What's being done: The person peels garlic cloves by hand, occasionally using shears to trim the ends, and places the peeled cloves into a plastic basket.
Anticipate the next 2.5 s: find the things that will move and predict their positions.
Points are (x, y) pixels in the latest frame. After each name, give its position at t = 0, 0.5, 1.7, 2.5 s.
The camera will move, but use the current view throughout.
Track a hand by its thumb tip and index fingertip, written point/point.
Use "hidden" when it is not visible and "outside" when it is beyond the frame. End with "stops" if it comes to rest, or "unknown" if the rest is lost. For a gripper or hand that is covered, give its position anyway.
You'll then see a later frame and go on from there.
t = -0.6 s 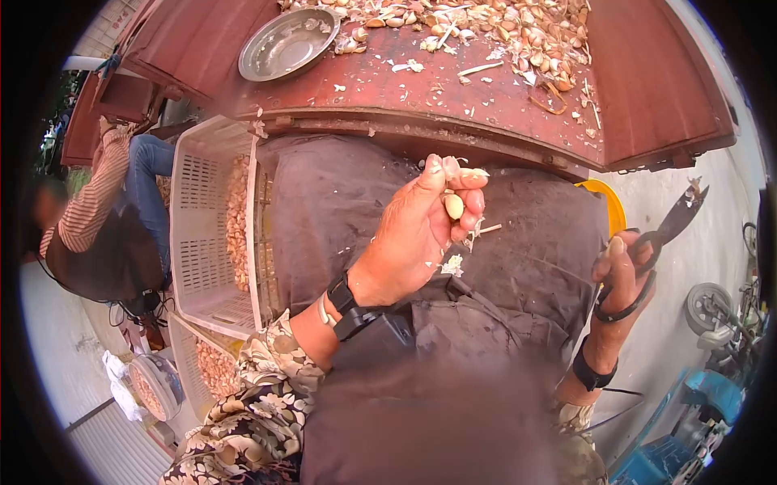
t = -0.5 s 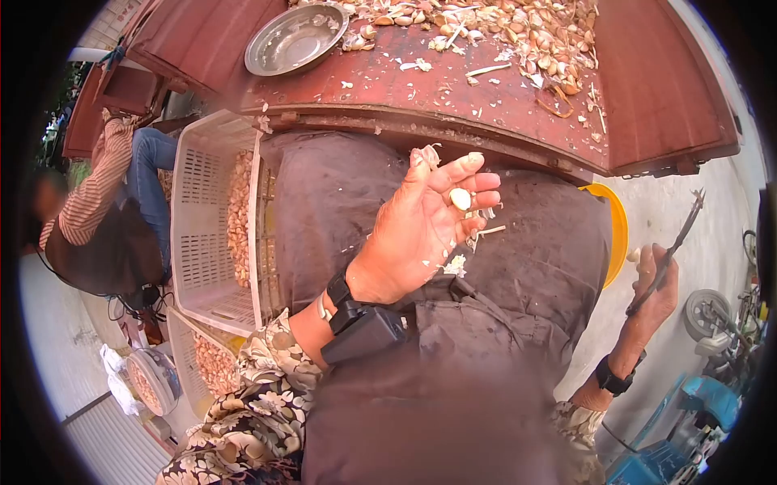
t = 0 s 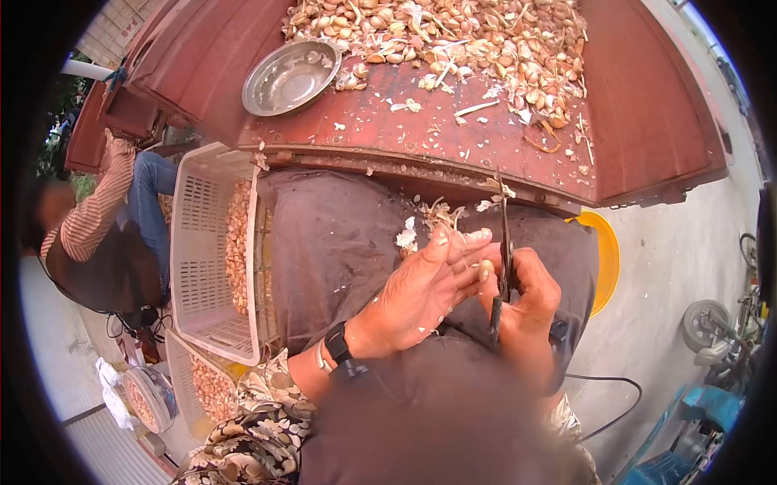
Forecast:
black metal shears: (505, 252) (636, 262) (515, 236) (503, 218)
left hand: (450, 239)/(487, 242) (518, 116)/(517, 111) (263, 162)/(270, 140) (477, 137)/(471, 118)
right hand: (492, 275)/(505, 263) (609, 266)/(614, 270) (489, 260)/(506, 256) (482, 244)/(503, 239)

